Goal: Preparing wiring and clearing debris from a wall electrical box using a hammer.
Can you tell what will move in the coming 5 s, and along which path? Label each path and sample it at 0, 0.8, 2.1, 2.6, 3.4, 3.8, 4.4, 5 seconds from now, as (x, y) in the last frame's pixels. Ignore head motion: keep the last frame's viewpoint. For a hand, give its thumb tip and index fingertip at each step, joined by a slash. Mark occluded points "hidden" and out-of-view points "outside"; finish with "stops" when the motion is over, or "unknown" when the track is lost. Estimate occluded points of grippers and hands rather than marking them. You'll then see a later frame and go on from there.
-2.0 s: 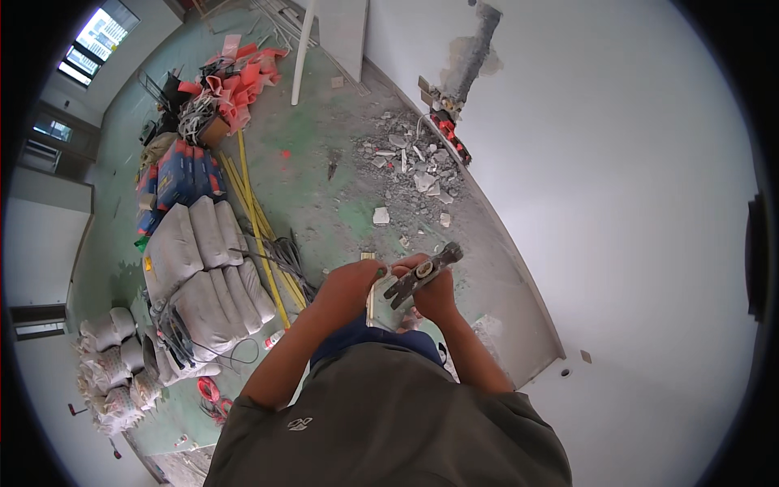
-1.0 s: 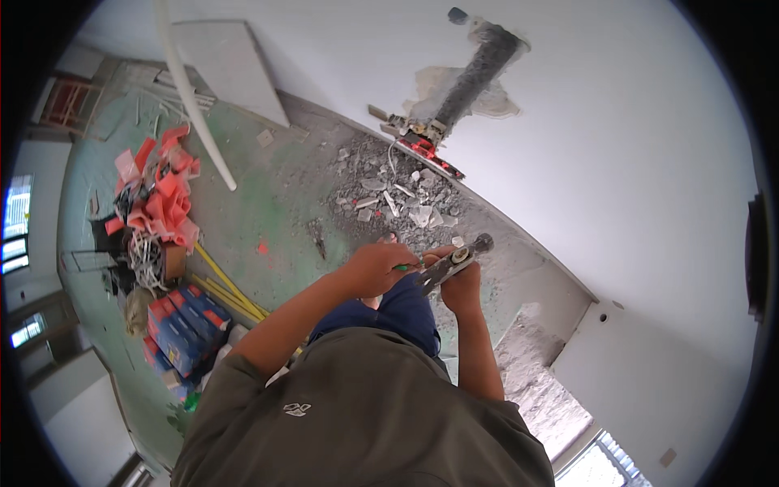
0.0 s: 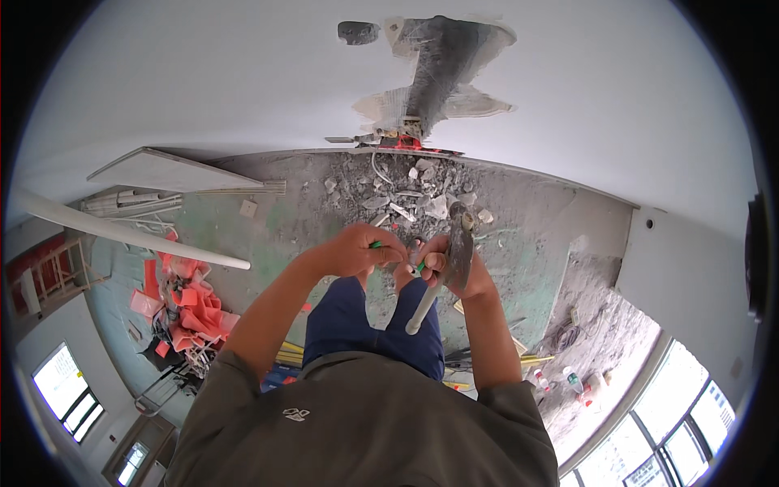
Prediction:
claw hammer: (446, 268) (470, 186) (474, 128) (470, 85) (472, 85) (458, 92) (456, 107) (461, 88)
green wall plug with tie wire: (420, 268) (438, 84) (445, 34) hidden hidden (443, 41) hidden hidden
green wall plug with tie wire: (376, 245) (405, 109) (431, 59) (432, 60) (432, 64) (416, 98) (409, 95) (407, 95)
left hand: (392, 258)/(402, 258) (425, 104)/(432, 100) (445, 57)/(452, 65) (443, 57)/(451, 66) (443, 65)/(452, 70) (422, 98)/(424, 95) stops
right hand: (426, 256)/(421, 259) (457, 189)/(452, 160) (452, 151)/(442, 144) (457, 115)/(448, 118) (454, 117)/(445, 113) (439, 123)/(434, 120) (428, 121)/(427, 113) (436, 112)/(438, 110)

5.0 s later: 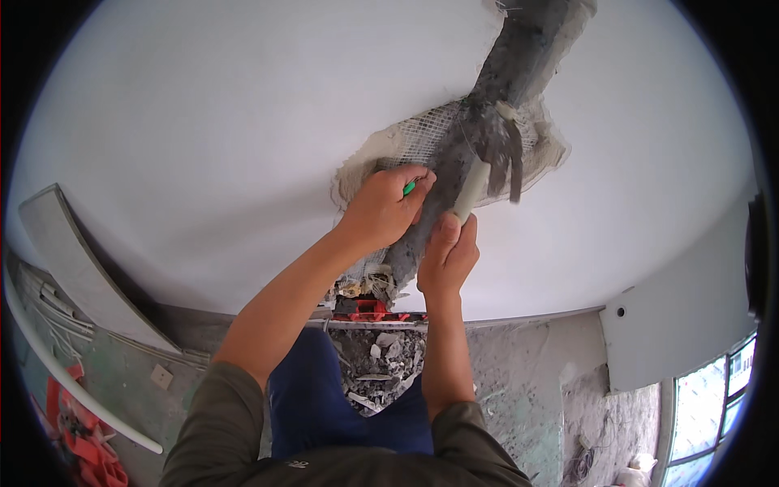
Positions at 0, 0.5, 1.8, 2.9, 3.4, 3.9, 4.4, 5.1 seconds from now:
claw hammer: (478, 173) (518, 235) (556, 283) (567, 332) (476, 250) (518, 236) (603, 187) (488, 339)
green wall plug with tie wire: hidden hidden hidden (463, 99) (461, 97) (466, 98) (472, 113) hidden
green wall plug with tie wire: (409, 187) (409, 187) (411, 188) (405, 180) (411, 162) (410, 145) (372, 97) hidden
left hand: (431, 181)/(427, 187) (430, 182)/(430, 187) (431, 184)/(428, 188) (435, 183)/(428, 183) (447, 177)/(441, 184) (451, 161)/(444, 166) (408, 125)/(411, 131) (384, 313)/(398, 312)
right hand: (449, 211)/(443, 217) (474, 231)/(466, 233) (560, 227)/(566, 216) (557, 277)/(564, 264) (455, 235)/(434, 228) (504, 207)/(481, 201) (576, 165)/(556, 158) (466, 317)/(457, 303)

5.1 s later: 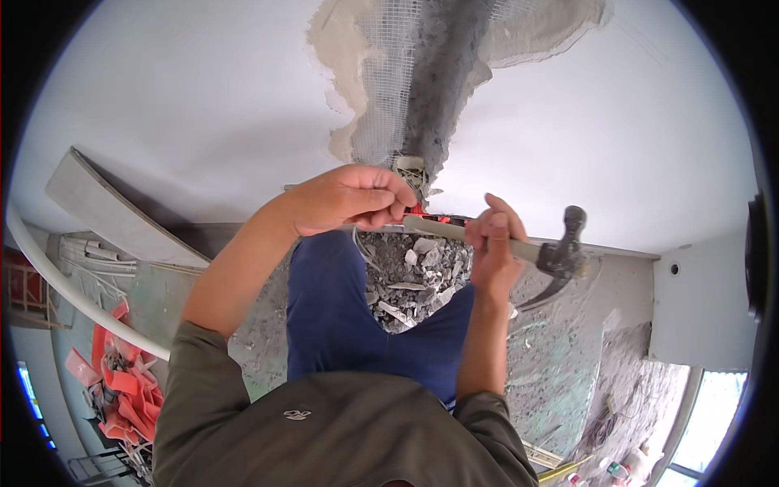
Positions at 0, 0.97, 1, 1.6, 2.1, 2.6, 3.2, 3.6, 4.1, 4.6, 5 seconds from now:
claw hammer: (523, 250) (440, 233) (438, 233) (410, 257) (415, 261) (433, 256) (454, 245) (450, 244) (453, 228) (478, 243) (433, 234)
green wall plug with tie wire: hidden hidden hidden (367, 280) (379, 263) (401, 245) (420, 232) (417, 236) (418, 232) (415, 143) (417, 131)
left hand: (390, 200)/(410, 201) (386, 240)/(392, 249) (385, 251)/(389, 255) (364, 287)/(373, 277) (375, 266)/(376, 264) (397, 249)/(393, 251) (411, 235)/(411, 239) (403, 240)/(409, 235) (394, 228)/(405, 223) (413, 163)/(417, 168) (418, 152)/(422, 155)
right hand: (497, 217)/(488, 198) (405, 225)/(402, 214) (404, 226)/(401, 215) (385, 255)/(378, 248) (385, 257)/(380, 252) (407, 245)/(398, 240) (430, 228)/(421, 227) (425, 230)/(415, 231) (426, 220)/(416, 226) (452, 228)/(447, 217) (423, 246)/(425, 233)

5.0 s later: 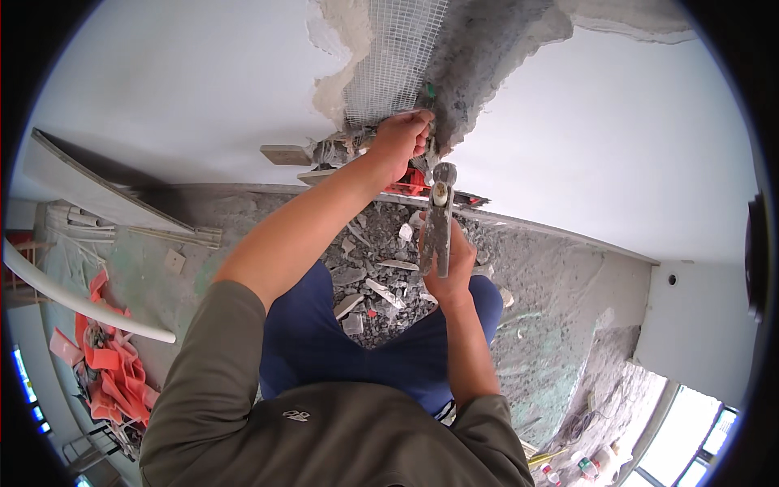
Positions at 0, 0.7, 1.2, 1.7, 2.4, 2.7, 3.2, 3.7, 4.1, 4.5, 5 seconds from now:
claw hammer: (439, 219) (442, 172) (425, 138) (436, 148) (445, 165) (432, 136) (430, 170) (416, 133) (443, 160) (483, 192) (474, 140)
left hand: (429, 116)/(433, 119) (427, 112)/(431, 118) (420, 117)/(431, 118) (425, 115)/(424, 125) (411, 143)/(415, 146) (394, 150)/(397, 155) (389, 148)/(392, 149) (391, 147)/(395, 147) (397, 142)/(398, 144) (400, 140)/(401, 138) (395, 140)/(402, 137)
right hand: (425, 232)/(429, 217) (419, 190)/(426, 184) (414, 165)/(415, 165) (419, 169)/(413, 158) (422, 180)/(409, 176) (408, 159)/(402, 162) (396, 167)/(389, 166) (402, 158)/(398, 159) (459, 190)/(467, 172) (500, 197)/(472, 177) (490, 154)/(488, 155)

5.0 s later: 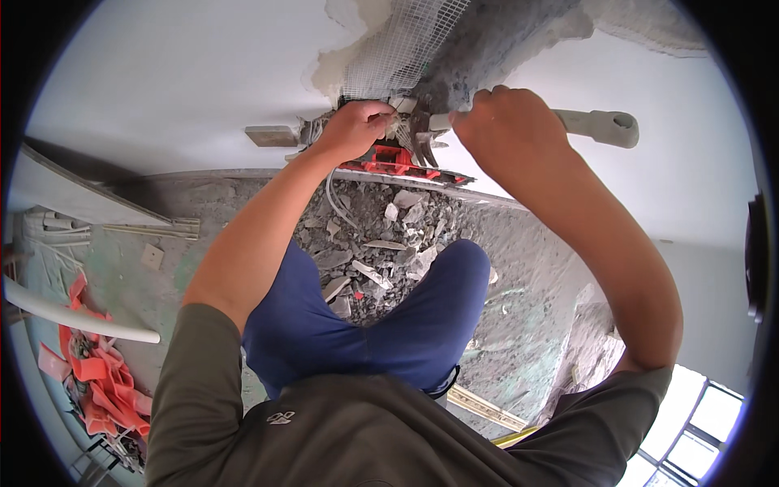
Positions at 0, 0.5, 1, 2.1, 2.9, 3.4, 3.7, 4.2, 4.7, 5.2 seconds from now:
claw hammer: (475, 122) (460, 114) (461, 186) (442, 115) (429, 109) (429, 109) (433, 101) (437, 111) (449, 127) (438, 101)
right hand: (490, 136)/(489, 137) (479, 131)/(466, 121) (540, 181)/(509, 168) (513, 114)/(520, 113) (509, 122)/(516, 121) (512, 119)/(518, 119) (513, 117)/(521, 118) (516, 118)/(524, 119) (522, 111)/(529, 113) (523, 116)/(520, 112)

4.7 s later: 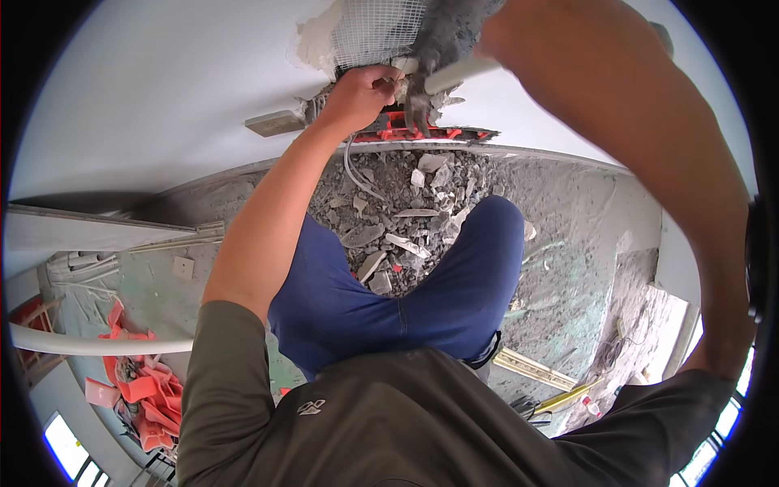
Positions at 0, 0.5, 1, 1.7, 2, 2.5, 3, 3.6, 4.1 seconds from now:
claw hammer: (460, 71) (440, 43) (495, 108) (538, 272) (501, 286) (508, 288) (520, 290) stops
left hand: (392, 84)/(400, 76) (394, 88)/(400, 83) (394, 85)/(396, 80) (412, 62)/(404, 56) (406, 49)/(403, 48) (402, 47)/(403, 48) (395, 58)/(397, 62) (384, 80)/(388, 76) (382, 79)/(388, 81)
right hand: (539, 48)/(547, 50) (541, 53)/(536, 50) (605, 157)/(587, 131) (527, 298)/(535, 293) (491, 315)/(503, 305) (531, 222)/(541, 207) (422, 107)/(418, 90) (402, 42)/(397, 39) (409, 43)/(402, 39)

